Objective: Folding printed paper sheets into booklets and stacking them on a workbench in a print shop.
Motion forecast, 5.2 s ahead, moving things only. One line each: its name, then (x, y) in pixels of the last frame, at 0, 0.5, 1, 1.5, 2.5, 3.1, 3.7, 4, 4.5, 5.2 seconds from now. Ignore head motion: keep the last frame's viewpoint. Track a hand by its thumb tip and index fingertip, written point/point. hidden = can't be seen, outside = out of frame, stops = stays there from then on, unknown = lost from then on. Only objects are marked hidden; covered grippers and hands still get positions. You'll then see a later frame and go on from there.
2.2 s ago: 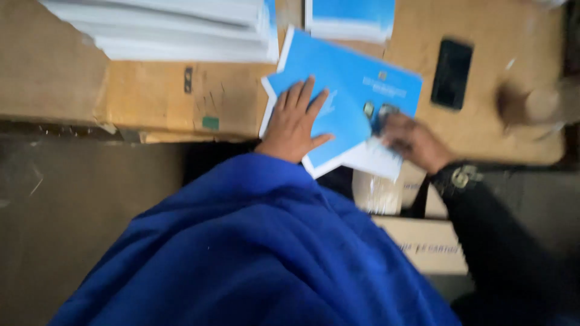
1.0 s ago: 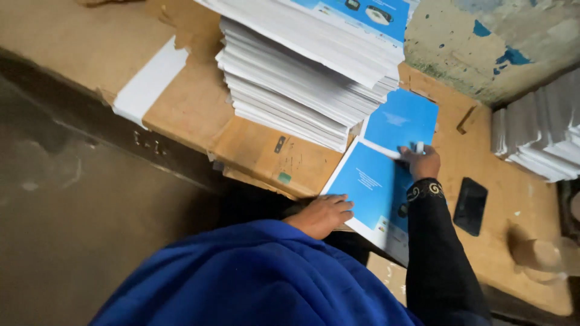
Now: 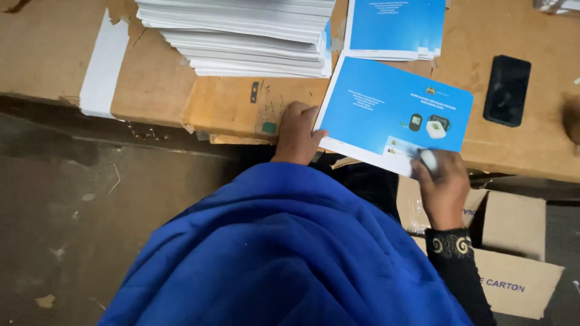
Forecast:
blue printed booklet sheet: (395, 116) (396, 115) (400, 112) (430, 144) (403, 91) (385, 138) (396, 149) (402, 149) (402, 156) (399, 167)
small white folding tool: (428, 160) (421, 153) (421, 153) (524, 194) (397, 165) (436, 186) (431, 188) (430, 197) (419, 198) (471, 179)
left hand: (325, 130)/(316, 109) (321, 127)/(317, 107) (317, 113)/(331, 88) (361, 102)/(375, 103) (368, 134)/(361, 122) (370, 128)/(369, 107) (382, 166)/(390, 124) (386, 176)/(395, 149) (386, 166)/(381, 161) (355, 134)/(357, 126)
right hand: (411, 161)/(426, 154) (405, 156)/(420, 154) (406, 155)/(421, 153) (487, 179)/(495, 176) (386, 155)/(401, 129) (411, 162)/(408, 142) (440, 166)/(430, 139) (447, 175)/(430, 143) (418, 170)/(416, 152) (423, 163)/(430, 159)

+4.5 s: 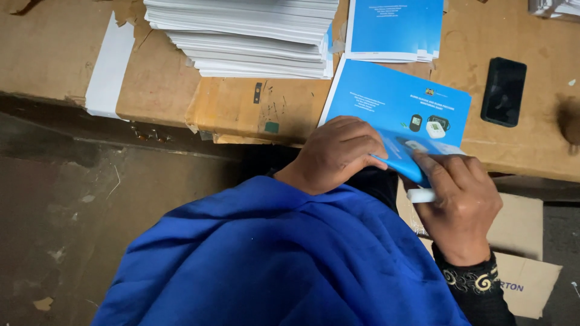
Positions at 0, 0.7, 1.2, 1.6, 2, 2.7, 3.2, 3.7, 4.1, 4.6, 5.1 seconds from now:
blue printed booklet sheet: (403, 154) (400, 167) (392, 123) (370, 122) (367, 120) (368, 112) (370, 113) (372, 117) (373, 123) (424, 60) (381, 3)
small white folding tool: (420, 195) (470, 176) (454, 100) (403, 94) (407, 95) (396, 115) (381, 90) (421, 148) (420, 124) (498, 110) (428, 44)
left hand: (388, 163)/(384, 158) (357, 133)/(360, 126) (347, 96)/(348, 85) (336, 101)/(334, 105) (371, 140)/(364, 100) (370, 138)/(365, 99) (369, 136)/(365, 97) (368, 134)/(366, 98) (366, 135)/(364, 100) (327, 113)/(310, 83) (312, 115)/(312, 105)
right hand: (419, 168)/(418, 150) (424, 161)/(431, 157) (409, 103)/(426, 95) (377, 104)/(399, 98) (408, 87)/(404, 92) (401, 116)/(401, 114) (385, 89)/(387, 89) (429, 145)/(428, 148) (420, 121)/(423, 120) (456, 108)/(470, 104) (401, 48)/(424, 41)

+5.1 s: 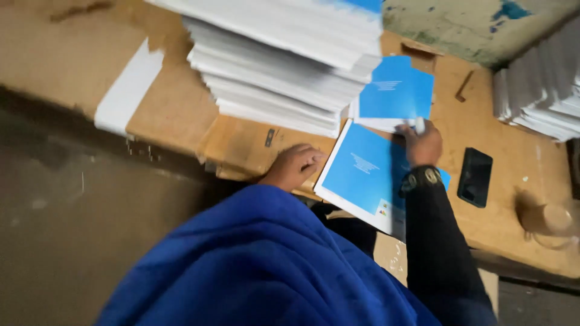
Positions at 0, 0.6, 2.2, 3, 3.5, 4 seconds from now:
small white folding tool: (420, 126) (392, 215) hidden hidden (423, 305) (445, 265)
left hand: (319, 168)/(322, 160) (321, 169)/(327, 164) (330, 182)/(333, 166) (328, 185)/(332, 169) (309, 184)/(320, 165) (262, 197)/(277, 179)
right hand: (398, 125)/(416, 123) (374, 210)/(381, 198) unknown

